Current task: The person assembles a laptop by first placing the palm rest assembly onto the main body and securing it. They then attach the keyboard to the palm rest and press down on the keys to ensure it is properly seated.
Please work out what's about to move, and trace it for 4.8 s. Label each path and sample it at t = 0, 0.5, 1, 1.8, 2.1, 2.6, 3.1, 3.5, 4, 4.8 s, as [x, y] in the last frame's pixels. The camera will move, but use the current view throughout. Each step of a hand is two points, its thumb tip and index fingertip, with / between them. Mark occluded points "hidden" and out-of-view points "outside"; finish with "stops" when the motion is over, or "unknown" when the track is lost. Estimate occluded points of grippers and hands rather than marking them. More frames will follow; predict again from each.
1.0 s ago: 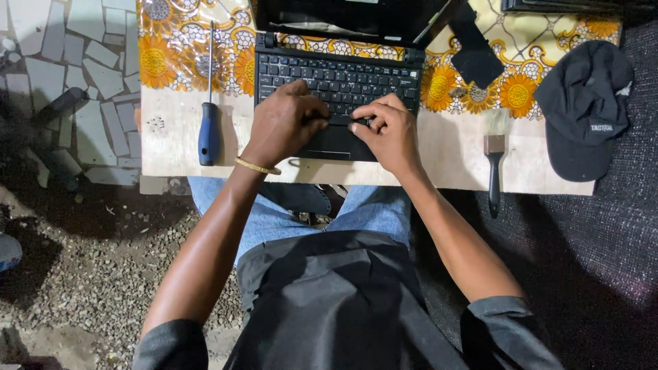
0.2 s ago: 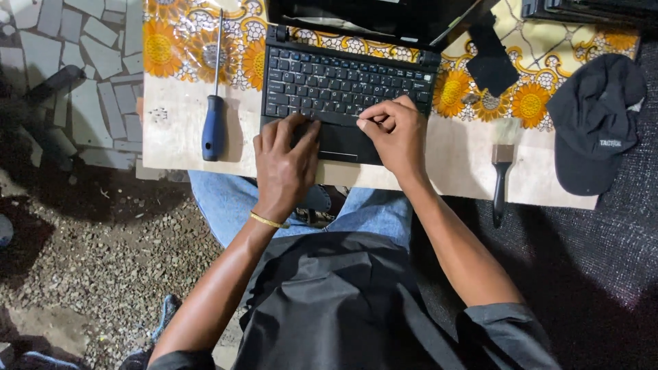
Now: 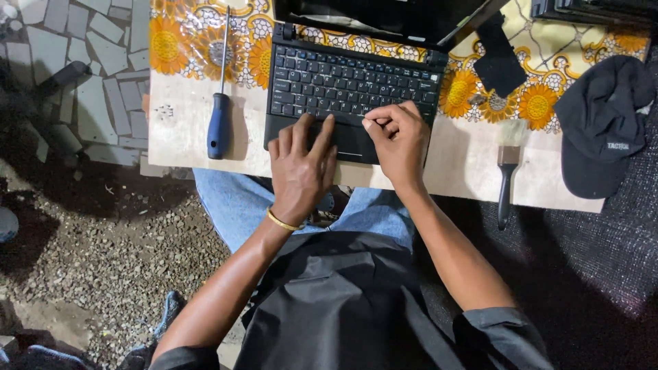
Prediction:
black plastic laptop cover panel: [498, 60] [498, 60] [498, 60] [498, 60] [498, 60] [498, 60] [498, 60] [498, 60] [503, 47] [506, 144]
left hand: [331, 145]/[332, 120] [324, 133]/[325, 111] [327, 138]/[325, 118] [331, 145]/[328, 117] [337, 138]/[341, 112] [326, 134]/[330, 110] [324, 136]/[327, 110] [310, 153]/[314, 126] [300, 201]/[308, 190] unknown
right hand: [370, 122]/[369, 115] [369, 129]/[368, 115] [348, 171]/[360, 115] [348, 175]/[362, 123] [348, 177]/[358, 124] [341, 167]/[356, 123] [343, 164]/[357, 132] [441, 117]/[439, 110] [481, 72]/[525, 50] [478, 171]/[501, 175]

